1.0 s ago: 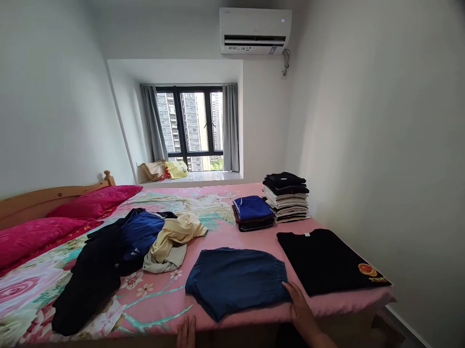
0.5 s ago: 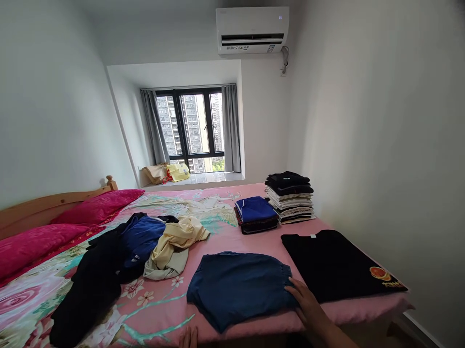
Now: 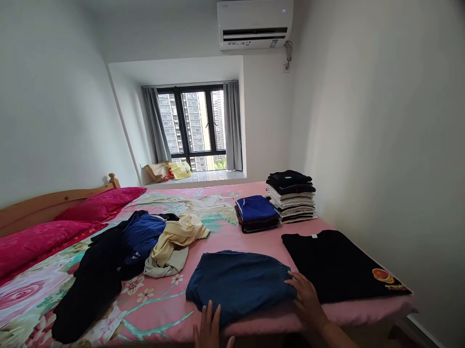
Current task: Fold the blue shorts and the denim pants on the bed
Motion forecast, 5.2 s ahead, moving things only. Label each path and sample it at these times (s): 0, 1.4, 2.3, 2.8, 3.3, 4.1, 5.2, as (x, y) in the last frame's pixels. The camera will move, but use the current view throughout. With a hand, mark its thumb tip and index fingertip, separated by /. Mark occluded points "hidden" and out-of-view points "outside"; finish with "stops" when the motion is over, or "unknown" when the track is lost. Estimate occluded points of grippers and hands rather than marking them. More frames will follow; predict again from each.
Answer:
dark blue shorts: (240, 284) (245, 303) (245, 306) (244, 303) (244, 306) (244, 303) (246, 301)
left hand: (221, 333)/(217, 307) (213, 287)/(220, 280) (204, 283)/(198, 285) (205, 284)/(202, 292) (205, 280)/(198, 290) (205, 283)/(215, 279) (220, 285)/(215, 269)
right hand: (293, 295)/(284, 283) (273, 271)/(270, 265) (275, 284)/(273, 273) (274, 283)/(272, 271) (274, 283)/(273, 272) (275, 282)/(274, 272) (293, 278)/(296, 281)

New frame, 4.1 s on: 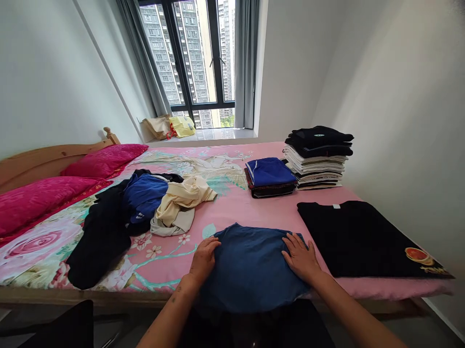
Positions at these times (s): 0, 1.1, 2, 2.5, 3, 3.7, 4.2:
dark blue shorts: (251, 266) (253, 263) (262, 265) (349, 224) (259, 253) (241, 256) (243, 253)
left hand: (210, 249)/(220, 244) (226, 250)/(220, 233) (208, 294)/(203, 279) (214, 302)/(213, 289) (179, 294)/(182, 287) (195, 276)/(205, 268) (204, 271)/(214, 266)
right hand: (285, 250)/(284, 239) (306, 247)/(308, 249) (313, 240)/(310, 241) (332, 173)/(325, 174) (209, 238)/(214, 230) (269, 270)/(261, 264) (297, 278)/(287, 272)

